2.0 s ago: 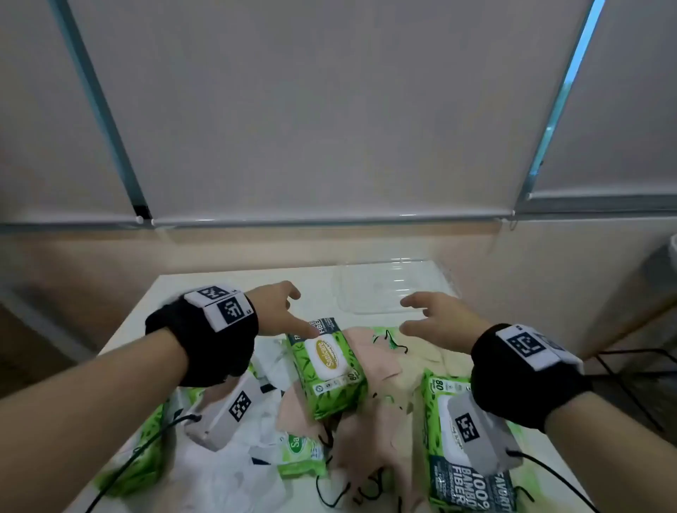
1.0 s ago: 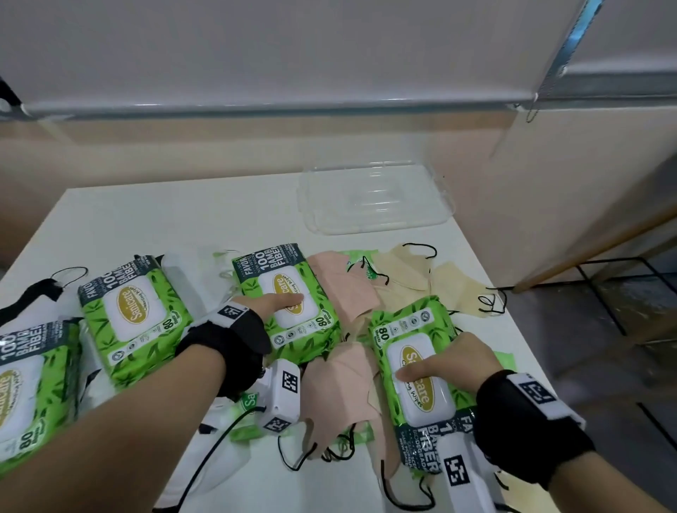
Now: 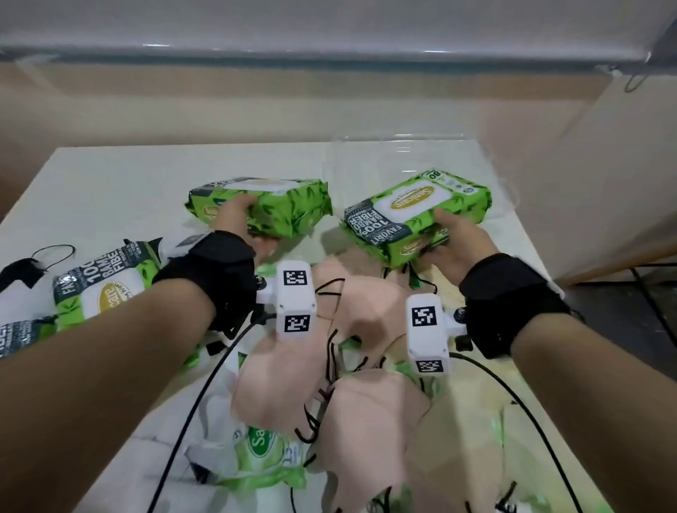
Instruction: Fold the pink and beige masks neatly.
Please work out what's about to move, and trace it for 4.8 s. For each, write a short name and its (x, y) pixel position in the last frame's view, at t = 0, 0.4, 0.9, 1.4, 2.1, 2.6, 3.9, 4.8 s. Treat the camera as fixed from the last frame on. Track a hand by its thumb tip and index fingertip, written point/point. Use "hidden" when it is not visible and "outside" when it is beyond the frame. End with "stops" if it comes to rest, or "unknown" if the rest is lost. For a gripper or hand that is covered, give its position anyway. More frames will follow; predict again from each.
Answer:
green wet wipes pack: (416, 214) (408, 229) stops
pink fabric mask: (365, 301) (365, 301) (368, 314) (342, 307) (339, 295) (365, 434) outside hidden
bunch of beige fabric masks: (450, 397) (450, 397) (454, 401) (474, 371) (458, 368) outside hidden hidden
left hand: (265, 199)/(271, 206) (319, 335)/(318, 309) (378, 318)/(336, 270) (341, 302)/(320, 290) (340, 293)/(328, 285) (369, 445)/(374, 368) outside/(273, 484) outside
right hand: (434, 212)/(426, 214) (426, 306)/(438, 266) (415, 361)/(428, 367) (458, 324)/(455, 310) (443, 320)/(466, 329) (463, 411)/(464, 397) (464, 454)/(458, 434) outside

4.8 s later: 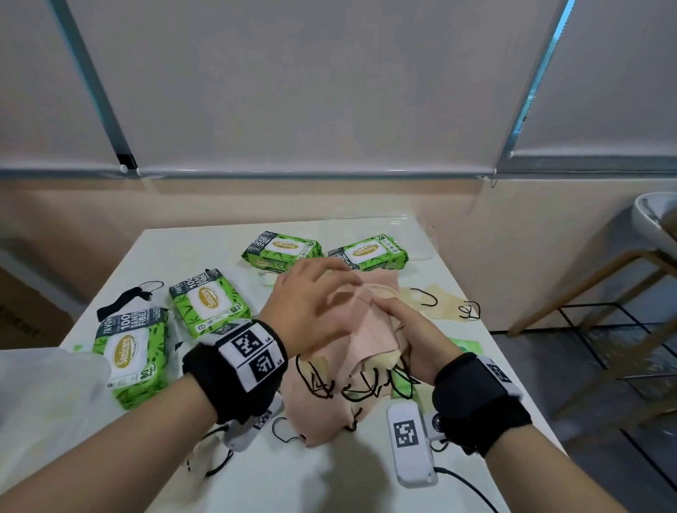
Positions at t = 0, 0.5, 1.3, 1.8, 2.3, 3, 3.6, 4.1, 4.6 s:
pink fabric mask: (352, 328) (334, 344) (335, 339) (337, 332) (286, 284) (323, 271) (320, 271) (313, 274) (304, 301)
bunch of beige fabric masks: (387, 344) (387, 340) (382, 336) (381, 335) (364, 333) (350, 330) (343, 328) (346, 319) (376, 320)
left hand: (356, 326)/(361, 274) (342, 323)/(334, 313) (331, 308)/(332, 296) (329, 306)/(311, 310) (258, 267)/(278, 262) (320, 275)/(314, 286) (317, 275)/(307, 288) (306, 273)/(299, 285) (299, 273)/(287, 281)
right hand: (373, 295)/(351, 298) (372, 307)/(365, 315) (361, 303)/(350, 308) (370, 313)/(366, 316) (367, 313)/(364, 308) (356, 296)/(356, 279) (352, 317)/(353, 281) (364, 305)/(358, 273) (395, 308)/(385, 312)

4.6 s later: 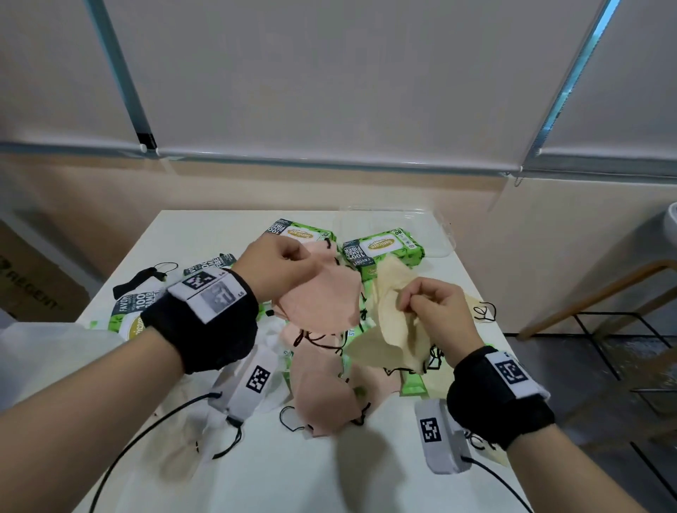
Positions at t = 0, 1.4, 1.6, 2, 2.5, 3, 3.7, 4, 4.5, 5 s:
pink fabric mask: (320, 293) (319, 270) (329, 316) (352, 325) (299, 275) (346, 281) (324, 265) (326, 262) (360, 289) (357, 283)
bunch of beige fabric masks: (394, 317) (383, 339) (393, 355) (404, 366) (394, 329) (377, 332) (377, 321) (377, 319) (369, 326) (368, 329)
left hand: (317, 264)/(305, 272) (340, 275)/(339, 239) (359, 312)/(357, 299) (367, 293)/(363, 289) (277, 255)/(300, 248) (365, 315)/(351, 297) (323, 280)/(310, 287) (307, 280)/(321, 272) (366, 318)/(358, 293) (370, 305)/(353, 300)
right hand: (414, 306)/(404, 310) (391, 297)/(394, 301) (382, 304)/(385, 310) (375, 322)/(366, 317) (395, 304)/(398, 313) (374, 320)/(371, 309) (406, 302)/(398, 304) (412, 313)/(408, 307) (372, 307)/(372, 297) (370, 311)/(368, 301)

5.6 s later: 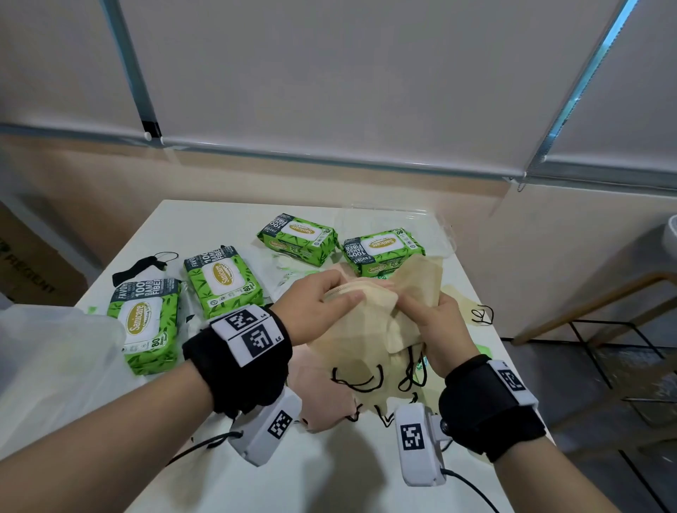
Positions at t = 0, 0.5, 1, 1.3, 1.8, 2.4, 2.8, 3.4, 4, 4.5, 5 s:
pink fabric mask: (347, 268) (338, 257) (346, 280) (343, 276) (338, 265) (344, 274) (339, 275) (318, 261) hidden hidden (313, 249)
bunch of beige fabric masks: (376, 323) (384, 325) (391, 324) (434, 301) (396, 312) (376, 312) (369, 305) (357, 297) (356, 296) (353, 312) (362, 321)
left hand: (362, 289)/(346, 302) (337, 260)/(324, 243) (365, 327)/(357, 306) (343, 305)/(327, 310) (322, 296)/(323, 272) (373, 314)/(356, 306) (355, 297)/(341, 308) (325, 283)/(326, 291) (343, 298)/(332, 304) (344, 312)/(335, 304) (307, 281)/(319, 281)
right hand: (387, 291)/(387, 290) (419, 279)/(408, 284) (412, 275)/(404, 279) (441, 275)/(437, 283) (381, 304)/(381, 298) (374, 284)/(364, 287) (358, 336)/(367, 290) (390, 320)/(391, 276) (381, 312)/(365, 287) (385, 305)/(376, 301) (377, 315)/(370, 328)

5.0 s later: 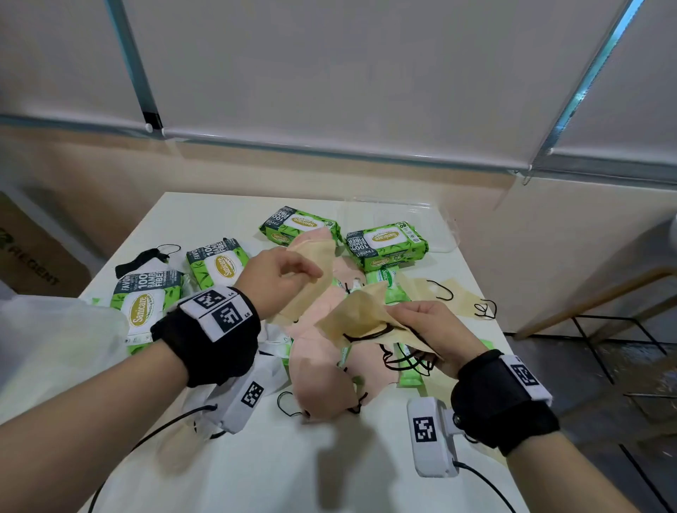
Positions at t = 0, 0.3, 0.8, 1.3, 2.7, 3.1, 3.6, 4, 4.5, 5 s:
pink fabric mask: (315, 241) (356, 262) (351, 265) hidden hidden (289, 251) (344, 268) (338, 265) hidden hidden
bunch of beige fabric masks: (365, 314) (356, 314) (356, 309) (351, 304) (358, 297) (392, 309) (361, 319) (370, 305) (377, 287) (372, 290)
left hand: (310, 274)/(321, 274) (370, 300)/(360, 307) (349, 286)/(331, 295) (344, 281)/(334, 291) (297, 291)/(310, 291) (292, 290)/(298, 282) (365, 309)/(351, 307) (352, 291)/(341, 298) (342, 257)/(349, 296) (352, 284)/(350, 287)
right hand: (380, 309)/(372, 322) (374, 310)/(370, 323) (379, 299)/(382, 287) (359, 310)/(356, 293) (399, 297)/(393, 289) (395, 301)/(393, 312) (370, 313)/(388, 329) (381, 305)/(381, 321) (407, 296)/(399, 270) (405, 316)/(389, 282)

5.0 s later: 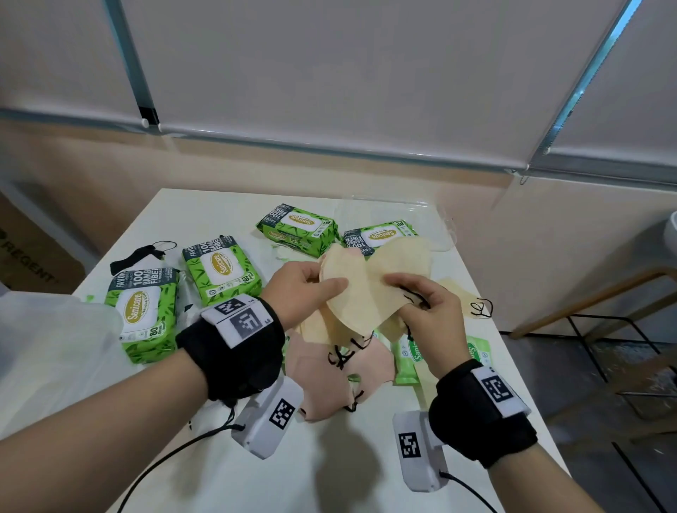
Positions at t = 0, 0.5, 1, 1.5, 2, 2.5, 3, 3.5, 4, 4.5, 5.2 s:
bunch of beige fabric masks: (368, 288) (398, 297) (374, 306) (361, 311) (359, 319) (365, 327) (352, 314) (308, 303) (343, 279) (340, 311) (356, 321)
left hand: (349, 281)/(346, 285) (314, 291)/(322, 264) (364, 286)/(348, 294) (344, 290)/(333, 293) (346, 302)/(339, 299) (376, 307)/(360, 293) (341, 300)/(322, 293) (297, 290)/(316, 291) (351, 325)/(358, 275) (345, 317)/(341, 313) (370, 307)/(343, 303)
right hand: (402, 314)/(385, 280) (398, 295)/(403, 270) (366, 301)/(369, 290) (389, 291)/(379, 299) (369, 321)/(365, 321) (384, 303)/(388, 306) (401, 303)/(401, 297) (431, 287)/(425, 291) (382, 309)/(375, 311) (386, 294)/(392, 291) (383, 275)/(360, 294)

